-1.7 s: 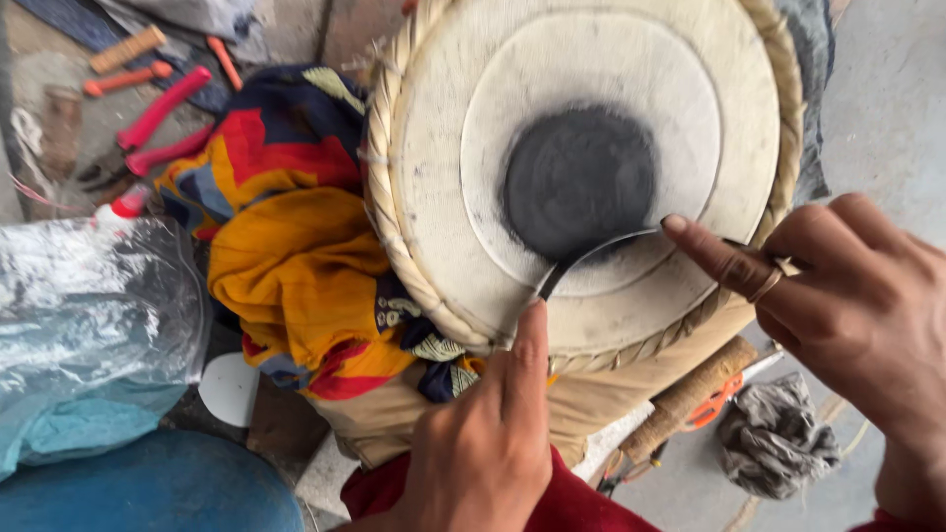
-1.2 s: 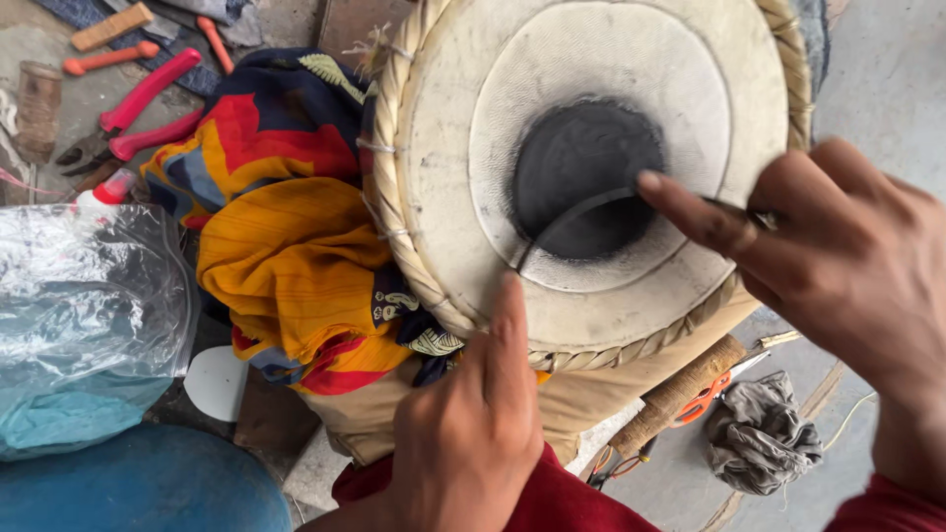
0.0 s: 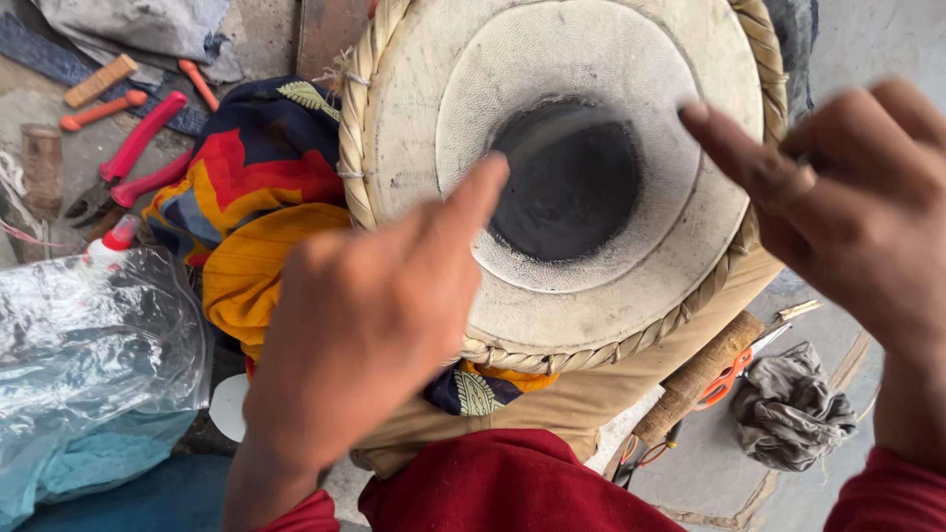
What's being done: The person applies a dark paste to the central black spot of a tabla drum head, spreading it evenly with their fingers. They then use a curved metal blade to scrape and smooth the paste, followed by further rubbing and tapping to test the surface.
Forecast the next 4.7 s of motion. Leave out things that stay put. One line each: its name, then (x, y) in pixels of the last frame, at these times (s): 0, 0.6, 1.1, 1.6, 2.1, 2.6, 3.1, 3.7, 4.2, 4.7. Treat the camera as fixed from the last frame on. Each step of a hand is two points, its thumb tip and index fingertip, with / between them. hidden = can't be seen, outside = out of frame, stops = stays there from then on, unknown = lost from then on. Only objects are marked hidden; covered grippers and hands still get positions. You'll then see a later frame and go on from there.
flexible metal scraping blade: (591, 117) (595, 210) (729, 151) (735, 183) (837, 245) (772, 202) (813, 244) (811, 223) (765, 207) (730, 181)
left hand: (467, 246)/(495, 163) (459, 304)/(488, 227) (593, 330)/(604, 290) (671, 393)/(653, 409) (766, 495)/(805, 508) (821, 471)/(881, 473) (854, 342)/(805, 243) (776, 428)/(802, 418) (682, 391)/(654, 408) (657, 353)/(629, 357)
right hand: (754, 162)/(689, 134) (749, 279)/(694, 229) (858, 235)/outside (711, 289)/(749, 229) (808, 330)/(866, 274) (898, 346)/outside (845, 350)/(887, 296) (823, 332)/(829, 268) (732, 288)/(674, 268) (703, 292)/(655, 285)

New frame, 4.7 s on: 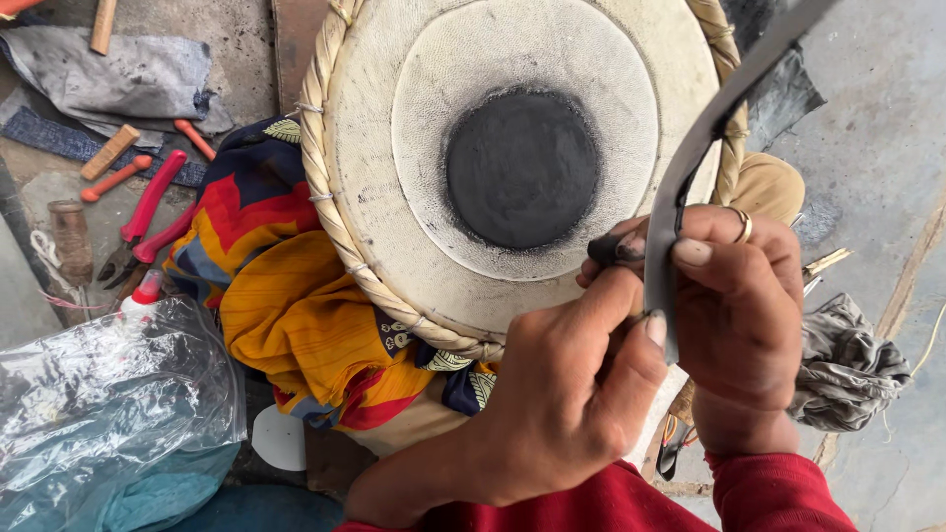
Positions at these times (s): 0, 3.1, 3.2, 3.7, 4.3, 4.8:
flexible metal scraping blade: (701, 140) (216, 182) (173, 250) (76, 48) (143, 47) outside
left hand: (651, 326)/(625, 334) (425, 349)/(436, 346) (368, 342)/(375, 331) (215, 106)/(229, 130) (263, 85)/(272, 93) (356, 102)/(348, 109)
right hand: (699, 257)/(648, 258) outside (767, 15)/outside (701, 55)/(710, 56) (695, 96)/(708, 107) (582, 313)/(564, 210)

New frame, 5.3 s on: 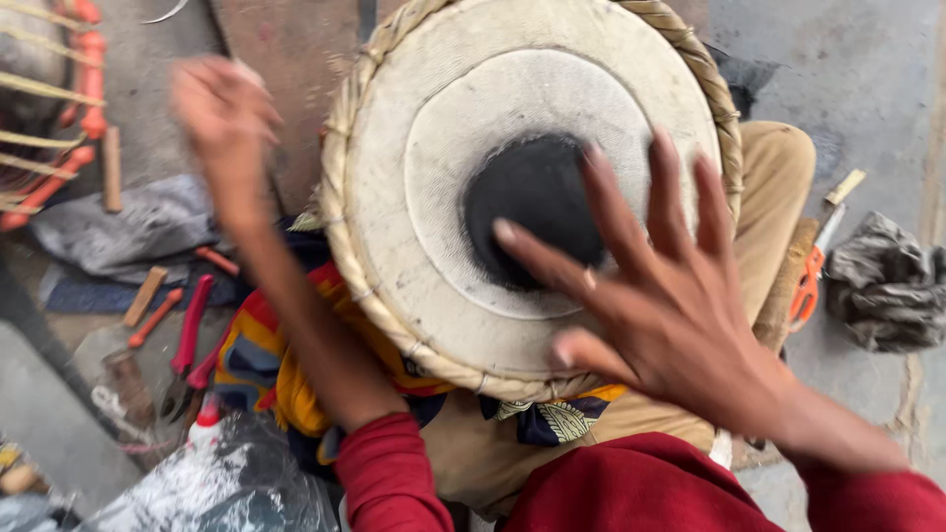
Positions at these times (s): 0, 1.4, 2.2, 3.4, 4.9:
left hand: (247, 61)/(231, 56) (381, 122)/(393, 84) (386, 99)/(405, 101) (372, 108)/(395, 109) (367, 103)/(397, 109)
right hand: (555, 350)/(525, 230) (525, 354)/(516, 238) (532, 342)/(538, 241) (581, 302)/(599, 209) (579, 348)/(573, 257)

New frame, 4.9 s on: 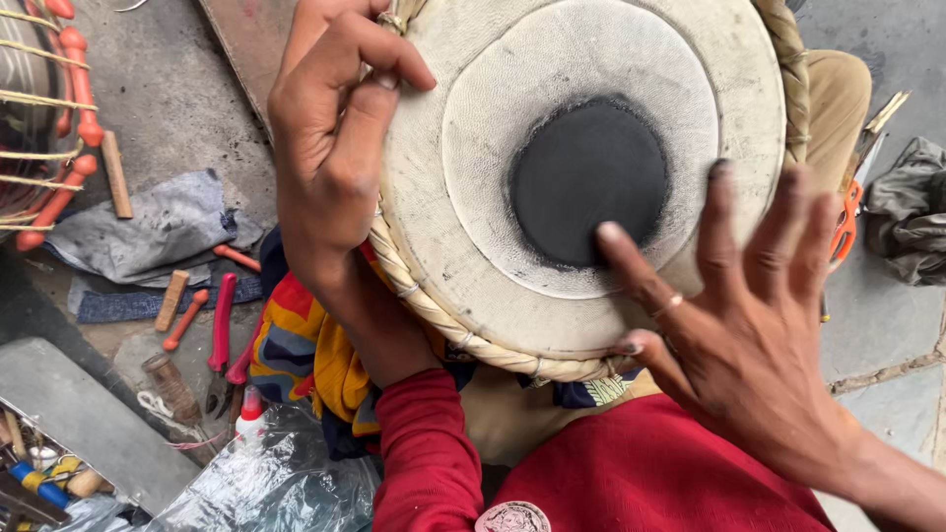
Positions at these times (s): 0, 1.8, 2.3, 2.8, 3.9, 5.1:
tabla drum with black center spot: (585, 167) (592, 162) (600, 179) (602, 176) (606, 175) (608, 184)
left hand: (380, 74)/(413, 78) (392, 77)/(328, 19) (401, 91)/(332, 60) (405, 95)/(371, 74) (404, 109)/(389, 74) (399, 103)/(381, 100)
right hand: (622, 313)/(609, 219) (454, 272)/(422, 142) (599, 227)/(617, 90) (582, 125)/(600, 17) (414, 95)/outside (517, 279)/(503, 160)

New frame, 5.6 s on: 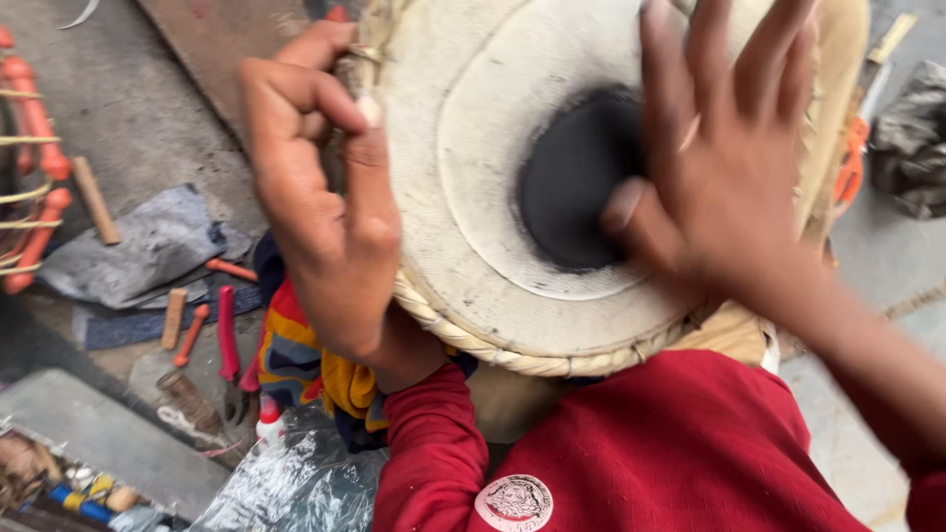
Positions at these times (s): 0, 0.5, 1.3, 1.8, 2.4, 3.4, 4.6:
tabla drum with black center spot: (594, 163) (591, 161) (528, 150) (522, 159) (518, 157) (519, 150) (520, 136)
left hand: (365, 108)/(346, 120) (359, 121)/(343, 132) (549, 213)/(466, 67) (579, 117)/outside (600, 222)/(542, 69) (585, 61)/outside outside
right hand: (597, 189)/(629, 52) (598, 47)/(607, 8) outside outside outside outside outside

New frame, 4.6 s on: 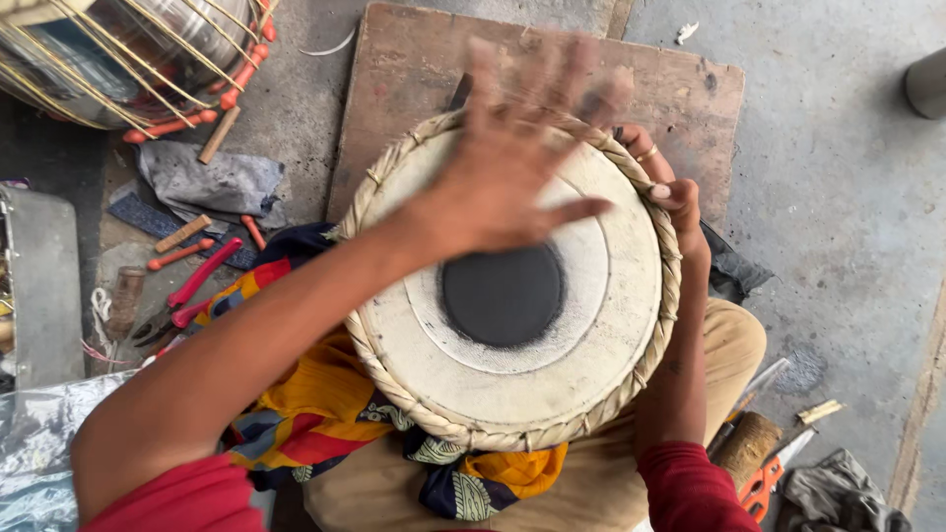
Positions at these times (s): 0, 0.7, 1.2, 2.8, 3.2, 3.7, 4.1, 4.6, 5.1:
tabla drum with black center spot: (506, 284) (507, 282) (497, 298) (499, 344) (501, 333) (500, 318) (518, 279) (520, 275) (522, 270)
left hand: (611, 244)/(636, 135) (653, 400)/(719, 320) (561, 433)/(602, 296) unknown
right hand: (648, 191)/(600, 137) (656, 206)/(610, 150) (650, 203)/(597, 151) (670, 286)/(639, 232) (672, 277)/(639, 219) (665, 248)/(637, 200) (706, 342)/(706, 320) (537, 460)/(555, 429) (554, 441)/(576, 420)

